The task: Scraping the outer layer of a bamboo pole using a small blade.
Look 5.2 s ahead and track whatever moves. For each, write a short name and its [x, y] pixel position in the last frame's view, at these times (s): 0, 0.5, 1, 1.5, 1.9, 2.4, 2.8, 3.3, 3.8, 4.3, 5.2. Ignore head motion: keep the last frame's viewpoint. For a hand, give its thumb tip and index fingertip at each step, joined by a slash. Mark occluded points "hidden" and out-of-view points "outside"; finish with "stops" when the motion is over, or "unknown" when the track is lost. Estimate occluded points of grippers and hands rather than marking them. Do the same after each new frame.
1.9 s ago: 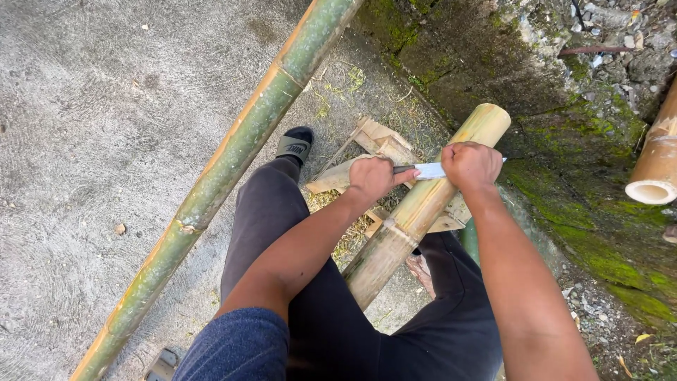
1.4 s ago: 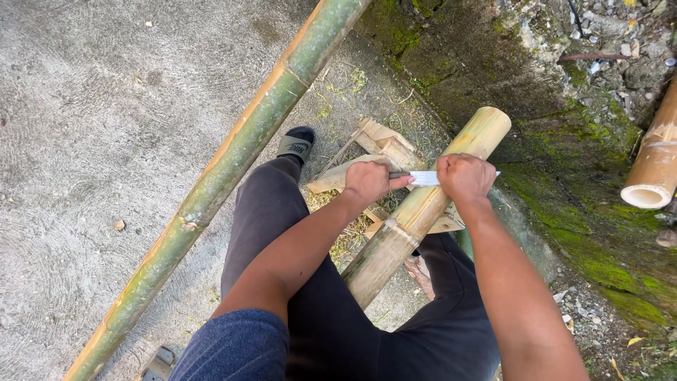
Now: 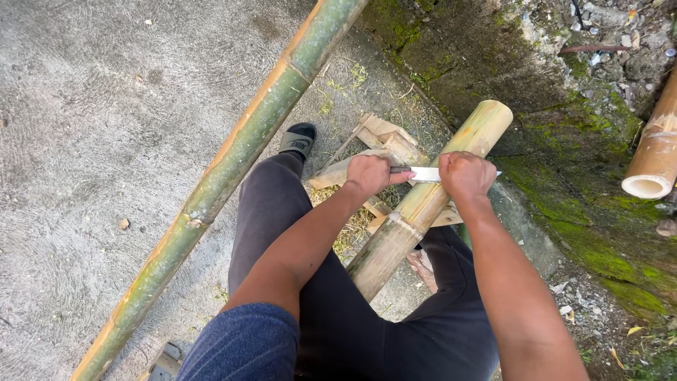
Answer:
small knife with wooden handle: [424, 174] [416, 185] [431, 173] [418, 187] [423, 166] [417, 180] [419, 184] [417, 182] [416, 191] stops
left hand: [413, 179]/[382, 176] [405, 189]/[373, 184] [420, 177]/[386, 174] [407, 187]/[376, 176] [412, 173]/[380, 173] [406, 184]/[374, 180] [407, 186]/[375, 181] [406, 187]/[375, 182] [404, 193]/[375, 184] stops
right hand: [448, 153]/[451, 164] [441, 166]/[444, 177] [457, 149]/[460, 161] [444, 164]/[448, 178] [446, 143]/[451, 154] [444, 160]/[445, 174] [446, 164]/[449, 176] [444, 165]/[447, 178] [444, 173]/[447, 186] stops

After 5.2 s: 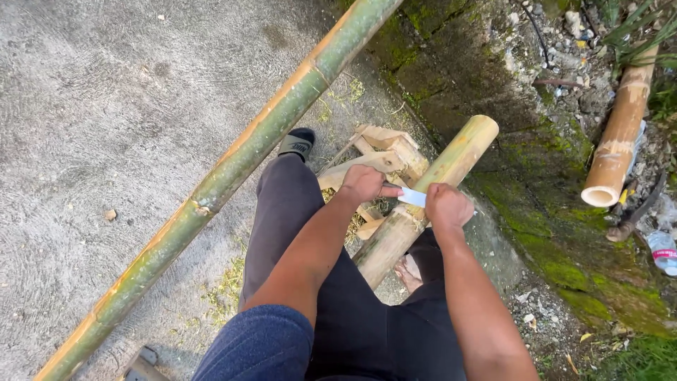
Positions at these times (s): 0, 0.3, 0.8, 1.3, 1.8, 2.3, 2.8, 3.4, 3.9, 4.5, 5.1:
small knife with wooden handle: [410, 197] [408, 205] [414, 196] [412, 199] [411, 198] [408, 194] [407, 201] [410, 198] [408, 201] [439, 161] [461, 117]
left hand: [402, 197]/[374, 190] [398, 203]/[370, 193] [403, 200]/[375, 192] [403, 201]/[373, 191] [402, 200]/[374, 193] [398, 199]/[372, 192] [395, 200]/[368, 197] [399, 202]/[381, 194] [399, 201]/[372, 187] [452, 145]/[421, 155] [474, 101]/[450, 113]
right hand: [437, 182]/[438, 195] [434, 190]/[435, 202] [441, 186]/[440, 199] [439, 191]/[438, 202] [437, 187]/[437, 199] [432, 185]/[433, 198] [430, 185]/[432, 198] [435, 188]/[436, 200] [434, 193]/[434, 203] [471, 150]/[468, 163] [491, 108]/[483, 120]

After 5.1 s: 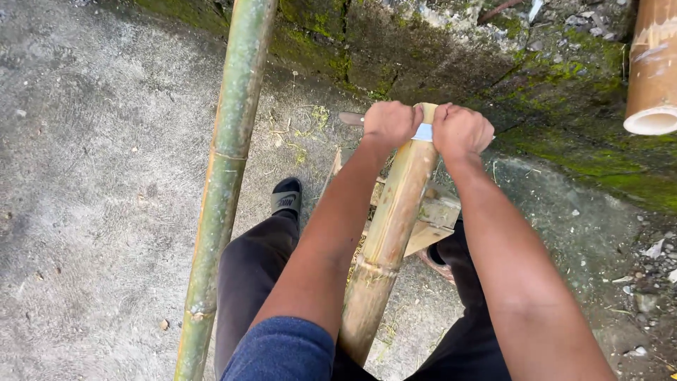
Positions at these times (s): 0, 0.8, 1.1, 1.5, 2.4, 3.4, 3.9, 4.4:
small knife with wooden handle: [418, 129] [411, 139] [407, 148] [408, 138] [407, 138] [409, 143] [402, 163] [398, 181]
left hand: [421, 108]/[404, 130] [414, 120]/[398, 140] [411, 128]/[394, 149] [421, 116]/[404, 138] [419, 118]/[402, 143] [419, 123]/[403, 148] [413, 145]/[397, 168] [409, 166]/[394, 186]
right hand: [446, 104]/[447, 118] [436, 118]/[437, 127] [433, 127]/[433, 138] [434, 112]/[437, 126] [433, 114]/[435, 127] [434, 119]/[436, 134] [425, 141]/[428, 153] [423, 162]/[425, 174]

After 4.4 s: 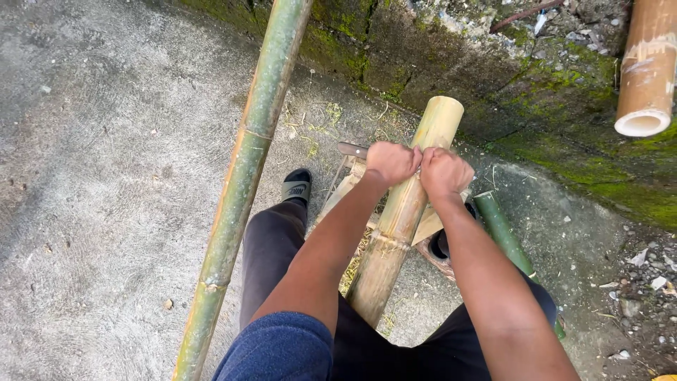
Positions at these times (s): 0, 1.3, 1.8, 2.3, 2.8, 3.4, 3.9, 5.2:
small knife with wooden handle: [407, 163] [399, 220] [404, 210] [422, 125] [418, 134] [416, 158] [404, 191] [418, 152]
left hand: [419, 148]/[403, 168] [410, 208]/[394, 224] [416, 196]/[396, 215] [434, 108]/[415, 130] [430, 117]/[414, 139] [426, 139]/[410, 161] [413, 176]/[397, 193] [427, 135]/[412, 159]
right hand: [432, 146]/[432, 158] [423, 204]/[425, 216] [428, 196]/[431, 208] [447, 106]/[449, 123] [443, 114]/[446, 129] [439, 137]/[442, 150] [425, 174]/[429, 184] [439, 132]/[445, 142]

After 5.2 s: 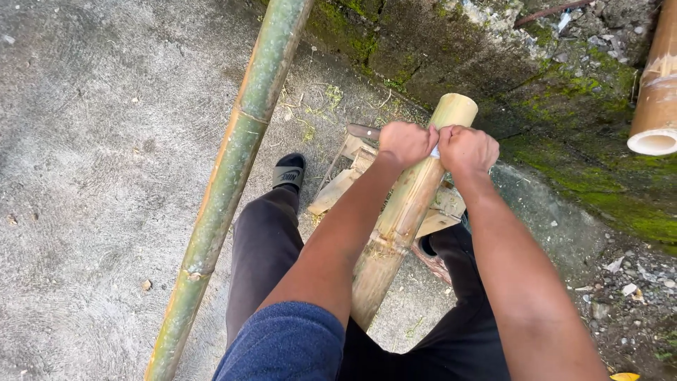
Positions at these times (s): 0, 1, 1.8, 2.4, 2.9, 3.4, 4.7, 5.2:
small knife with wooden handle: [423, 146] [420, 162] [425, 143] [420, 158] [422, 161] [414, 174] [398, 206] [398, 212]
left hand: [434, 130]/[416, 153] [431, 147]/[415, 167] [437, 128]/[418, 151] [435, 140]/[415, 160] [433, 144]/[414, 164] [429, 157]/[409, 176] [412, 192]/[392, 209] [408, 198]/[390, 215]
right hand: [447, 127]/[451, 139] [444, 146]/[448, 157] [449, 123]/[453, 138] [446, 141]/[449, 156] [447, 141]/[450, 156] [442, 157]/[446, 172] [425, 190]/[429, 204] [421, 197]/[426, 212]

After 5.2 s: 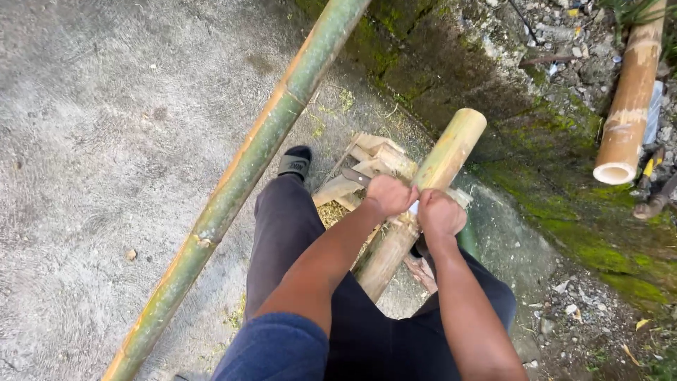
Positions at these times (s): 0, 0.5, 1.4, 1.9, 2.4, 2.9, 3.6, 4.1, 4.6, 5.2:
small knife with wooden handle: [403, 201] [412, 166] [412, 168] [412, 162] [411, 172] [411, 172] [411, 172] [415, 162] [410, 174] [406, 177]
left hand: [415, 188]/[395, 203] [425, 154]/[408, 170] [423, 151]/[408, 171] [421, 151]/[406, 172] [421, 154]/[406, 176] [419, 156]/[404, 179] [419, 158]/[405, 179] [426, 150]/[411, 169] [421, 159]/[406, 177] [417, 162]/[401, 181]
right hand: [426, 188]/[428, 203] [437, 151]/[439, 166] [434, 151]/[439, 164] [436, 145]/[439, 158] [435, 152]/[440, 165] [435, 154]/[438, 168] [433, 158]/[437, 171] [440, 149]/[443, 161] [436, 157]/[439, 171] [431, 161]/[436, 173]

